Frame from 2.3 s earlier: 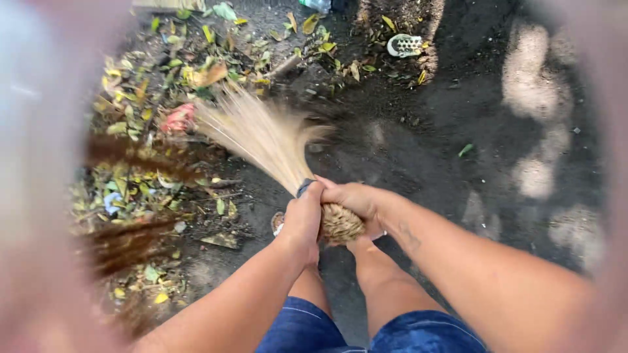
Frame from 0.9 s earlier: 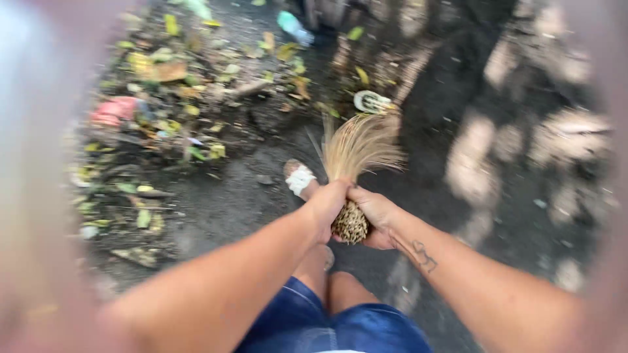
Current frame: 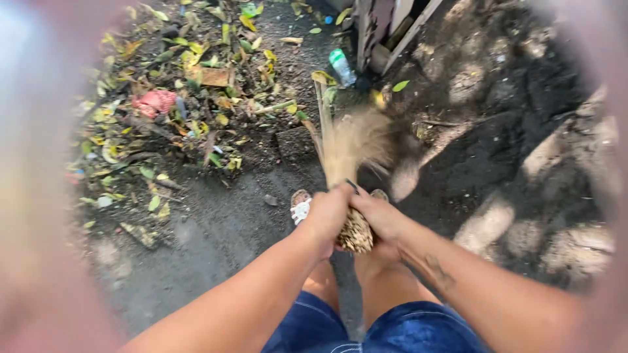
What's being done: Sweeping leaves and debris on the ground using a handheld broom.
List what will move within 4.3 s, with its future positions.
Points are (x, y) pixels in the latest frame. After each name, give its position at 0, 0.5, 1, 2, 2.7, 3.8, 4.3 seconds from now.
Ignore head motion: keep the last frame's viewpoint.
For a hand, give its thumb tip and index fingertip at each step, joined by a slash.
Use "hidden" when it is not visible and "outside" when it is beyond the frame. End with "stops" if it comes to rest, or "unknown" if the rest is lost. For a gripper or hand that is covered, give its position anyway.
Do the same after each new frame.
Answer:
straw stick broom: (348, 172) (462, 178) (244, 87) (243, 54) outside outside (326, 171)
round perforated plastic cup: (273, 84) (195, 33) (190, 31) (181, 27) stops
left hand: (348, 185)/(360, 199) (466, 198)/(463, 216) (300, 132)/(292, 150) (238, 59)/(257, 78) outside outside (334, 123)/(352, 120)
right hand: (345, 190)/(331, 195) (452, 197)/(433, 197) (289, 140)/(285, 130) (236, 61)/(225, 82) outside outside (293, 98)/(300, 120)

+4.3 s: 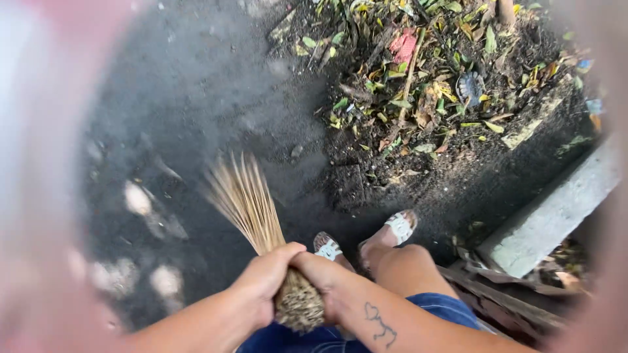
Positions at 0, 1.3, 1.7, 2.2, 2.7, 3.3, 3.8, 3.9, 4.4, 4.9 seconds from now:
straw stick broom: (263, 230) (510, 194) (394, 213) (563, 201) (359, 222) (453, 38) (441, 55) (472, 11) (319, 89) outside
crumpled red plastic bag: (402, 46) (402, 46) (402, 46) (402, 46) (402, 46) (408, 44) (412, 42) (414, 42) (426, 39) (426, 39)
flat gray tile piece: (347, 184) (413, 164) (484, 158) stops
left hand: (300, 245)/(306, 259) (467, 244)/(464, 229) (432, 275)/(403, 254) (503, 252)/(506, 217) (401, 239)/(399, 249) (480, 88)/(462, 86) (477, 61)/(473, 82) (513, 16)/(507, 46) (366, 101)/(359, 114) outside
right hand: (335, 209)/(318, 211) (456, 236)/(445, 238) (409, 273)/(386, 278) (478, 233)/(473, 224) (409, 213)/(394, 219) (457, 96)/(433, 112) (460, 76)/(448, 84) (491, 39)/(479, 51) (346, 116)/(339, 133) outside

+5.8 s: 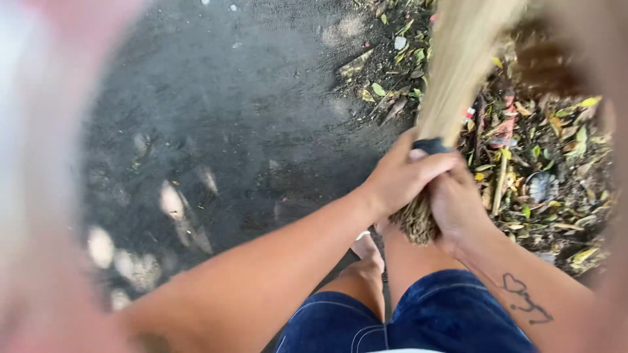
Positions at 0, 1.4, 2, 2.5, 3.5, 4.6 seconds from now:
straw stick broom: (446, 98) outside outside outside outside outside
left hand: (451, 159)/(446, 141) (536, 6)/(520, 37) outside/(388, 1) outside outside outside
right hand: (429, 151)/(432, 140) (517, 23)/(502, 33) (372, 11)/(359, 16) outside outside outside

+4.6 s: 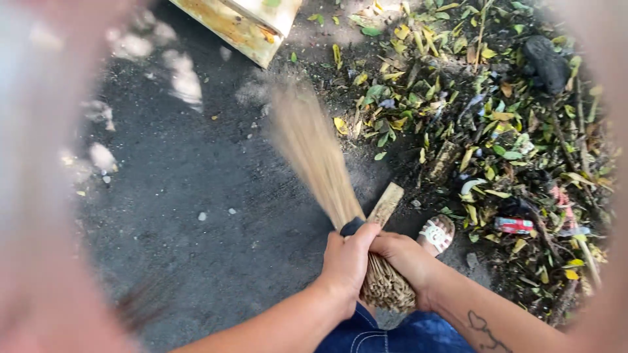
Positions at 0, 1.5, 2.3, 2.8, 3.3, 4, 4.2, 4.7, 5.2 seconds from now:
straw stick broom: (332, 186) (480, 48) outside (317, 103) outside (374, 26) outside (259, 55) outside
left hand: (378, 223)/(382, 230) (460, 107)/(469, 118) (496, 39)/(501, 60) (361, 100)/(368, 121) outside/(420, 16) (380, 49)/(387, 68) (342, 33)/(355, 46) (282, 46)/(297, 63) (300, 1)/(310, 18)
right hand: (365, 236)/(354, 244) (442, 124)/(437, 120) (471, 49)/(459, 55) (355, 122)/(345, 141) (389, 5)/(395, 6) (368, 64)/(361, 74) (326, 33)/(324, 42) (282, 71)/(276, 85) (304, 26)/(301, 35)

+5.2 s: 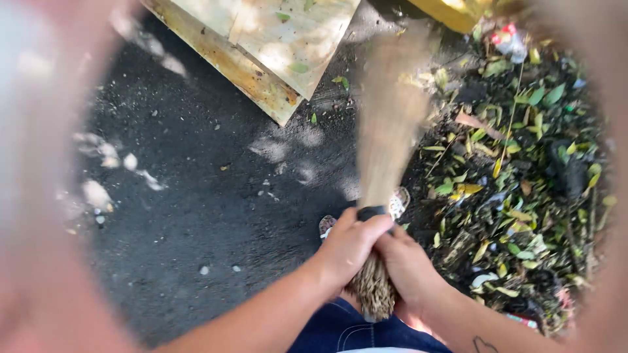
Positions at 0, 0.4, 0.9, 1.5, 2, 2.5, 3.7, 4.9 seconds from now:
straw stick broom: (383, 162) (353, 148) (509, 96) (532, 126) (421, 124) (520, 85) outside (362, 61)
left hand: (386, 219)/(391, 227) (388, 146)/(395, 160) (473, 155)/(471, 173) (534, 167)/(525, 185) (459, 141)/(453, 159) (514, 131)/(486, 144) outside (335, 88)/(345, 112)
right hand: (380, 226)/(372, 222) (376, 155)/(366, 167) (452, 157)/(439, 153) (513, 178)/(495, 181) (443, 149)/(426, 163) (489, 137)/(482, 128) outside (318, 101)/(308, 98)

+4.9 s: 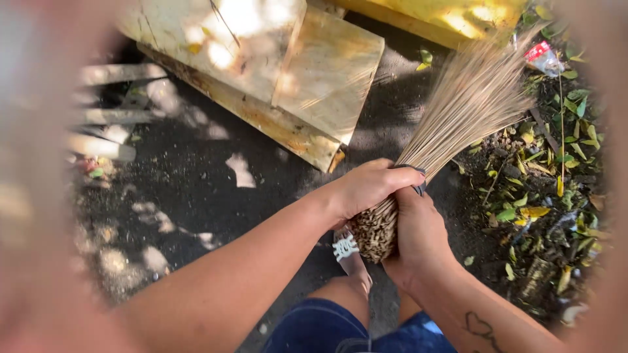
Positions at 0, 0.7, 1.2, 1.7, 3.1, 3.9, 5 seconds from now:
straw stick broom: (437, 142) (328, 156) (403, 204) (379, 235) outside (503, 4) (587, 76)
left hand: (421, 174)/(421, 185) (333, 214)/(316, 182) (426, 232)/(423, 244) (444, 255)/(427, 254) (533, 14)/(521, 46) (528, 31)/(503, 63) (568, 102)/(537, 115)
right hand: (398, 183)/(383, 179) (314, 218)/(310, 213) (408, 235)/(386, 239) (468, 215)/(462, 209) (496, 32)/(476, 32) (526, 39)/(503, 40) (560, 79)/(536, 67)

